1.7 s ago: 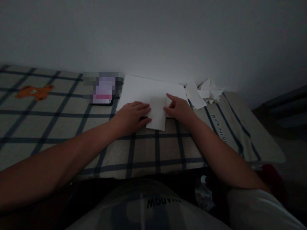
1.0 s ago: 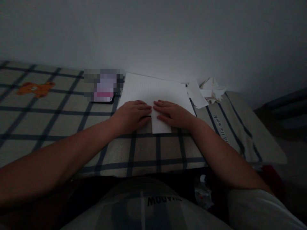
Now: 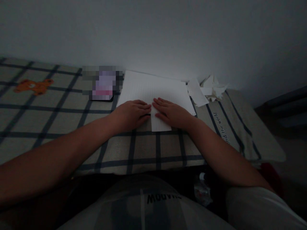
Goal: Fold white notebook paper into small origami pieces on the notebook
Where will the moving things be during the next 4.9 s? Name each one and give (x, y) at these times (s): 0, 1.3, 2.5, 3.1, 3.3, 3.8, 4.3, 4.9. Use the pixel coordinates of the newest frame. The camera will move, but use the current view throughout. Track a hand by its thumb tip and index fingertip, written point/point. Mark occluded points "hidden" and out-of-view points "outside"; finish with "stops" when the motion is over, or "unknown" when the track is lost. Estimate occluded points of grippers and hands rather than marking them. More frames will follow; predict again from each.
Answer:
left hand: (149, 116)/(152, 110) (153, 111)/(153, 111) (154, 114)/(154, 111) (153, 113)/(154, 111) (153, 112)/(154, 111) (154, 114)/(154, 112) (153, 117)/(154, 112) (155, 122)/(153, 111)
right hand: (155, 115)/(151, 104) (165, 100)/(163, 104) (168, 112)/(164, 107) (168, 115)/(164, 108) (168, 119)/(164, 106) (168, 128)/(163, 105) (167, 119)/(164, 107) (165, 130)/(163, 105)

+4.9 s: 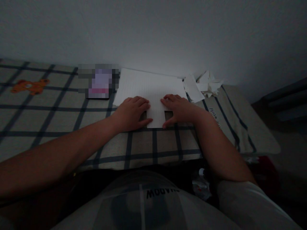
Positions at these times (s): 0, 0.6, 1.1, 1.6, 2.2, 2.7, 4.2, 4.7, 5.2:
small folded white paper: (155, 112) (156, 112) (157, 112) (157, 111) (151, 127) stops
left hand: (151, 119)/(149, 108) (150, 120)/(152, 110) (149, 118)/(151, 110) (144, 124)/(155, 120) (135, 122)/(140, 110) (136, 109)/(140, 101) (135, 108)/(136, 105) (132, 104)/(135, 103) (134, 100)/(135, 100)
right hand: (162, 127)/(159, 102) (163, 101)/(162, 99) (167, 98)/(168, 101) (174, 106)/(175, 114) (164, 120)/(167, 123) (147, 109)/(148, 99) (154, 99)/(155, 100) stops

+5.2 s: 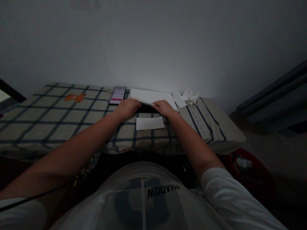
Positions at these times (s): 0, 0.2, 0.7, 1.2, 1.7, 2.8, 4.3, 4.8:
black-covered spiral notebook: (153, 98) (153, 99) (152, 98) (152, 97) (152, 97) (155, 85) (153, 101) (153, 101)
left hand: (139, 106)/(140, 106) (139, 103)/(140, 102) (140, 113)/(145, 110) (143, 109)/(147, 107) (139, 110)/(146, 106) (138, 77)/(146, 70) (141, 106)/(135, 97) unknown
right hand: (152, 106)/(152, 108) (151, 109)/(151, 107) (153, 106)/(152, 107) (153, 106)/(151, 107) (152, 106)/(151, 104) (180, 81)/(171, 74) (168, 107)/(172, 101) (169, 108)/(172, 101)

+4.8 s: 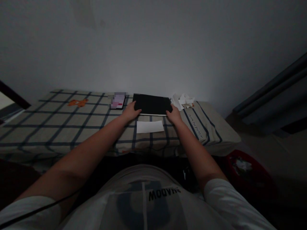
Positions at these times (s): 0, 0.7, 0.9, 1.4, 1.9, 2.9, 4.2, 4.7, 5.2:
small folded white paper: (150, 127) (152, 127) (153, 129) (153, 129) (152, 120) (149, 107) (148, 107) (149, 107) (151, 104)
right hand: (167, 111)/(169, 104) (154, 125)/(153, 125) (153, 125)/(152, 125) (159, 134)/(153, 128) (157, 120)/(156, 121) (154, 112)/(151, 111) (155, 113)/(156, 116) (156, 111)/(156, 107) (158, 103)/(161, 105)

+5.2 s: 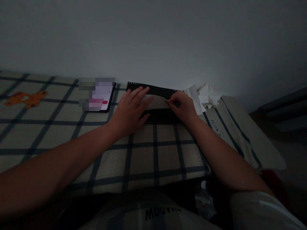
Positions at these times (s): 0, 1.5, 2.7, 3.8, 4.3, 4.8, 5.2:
left hand: (148, 115)/(155, 98) (148, 115)/(154, 102) (149, 117)/(147, 107) (152, 126)/(152, 115) (151, 123)/(149, 120) (145, 115)/(142, 117) (144, 109)/(144, 110)
right hand: (167, 101)/(170, 104) (158, 108)/(165, 113) (161, 115)/(158, 107) (156, 129)/(151, 116) (154, 123)/(153, 121) (162, 117)/(158, 119) (161, 112)/(160, 113)

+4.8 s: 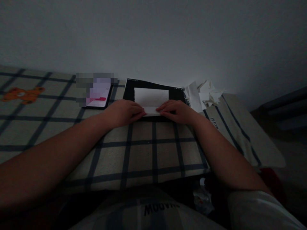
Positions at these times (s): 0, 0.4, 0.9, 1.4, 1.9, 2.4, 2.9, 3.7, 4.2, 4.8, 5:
left hand: (144, 112)/(141, 114) (143, 106)/(143, 108) (153, 125)/(155, 112) (156, 130)/(156, 111) (156, 133)/(155, 112) (156, 132)/(155, 112) (157, 132)/(155, 111) (158, 135)/(155, 111) stops
right hand: (161, 114)/(158, 117) (160, 109)/(159, 111) (159, 110)/(159, 112) (159, 108)/(159, 110) (162, 108)/(161, 109) (162, 107)/(161, 108) (163, 107)/(162, 108) (163, 107)/(162, 109) (162, 107)/(161, 108) (158, 115)/(158, 116) (158, 116)/(158, 116)

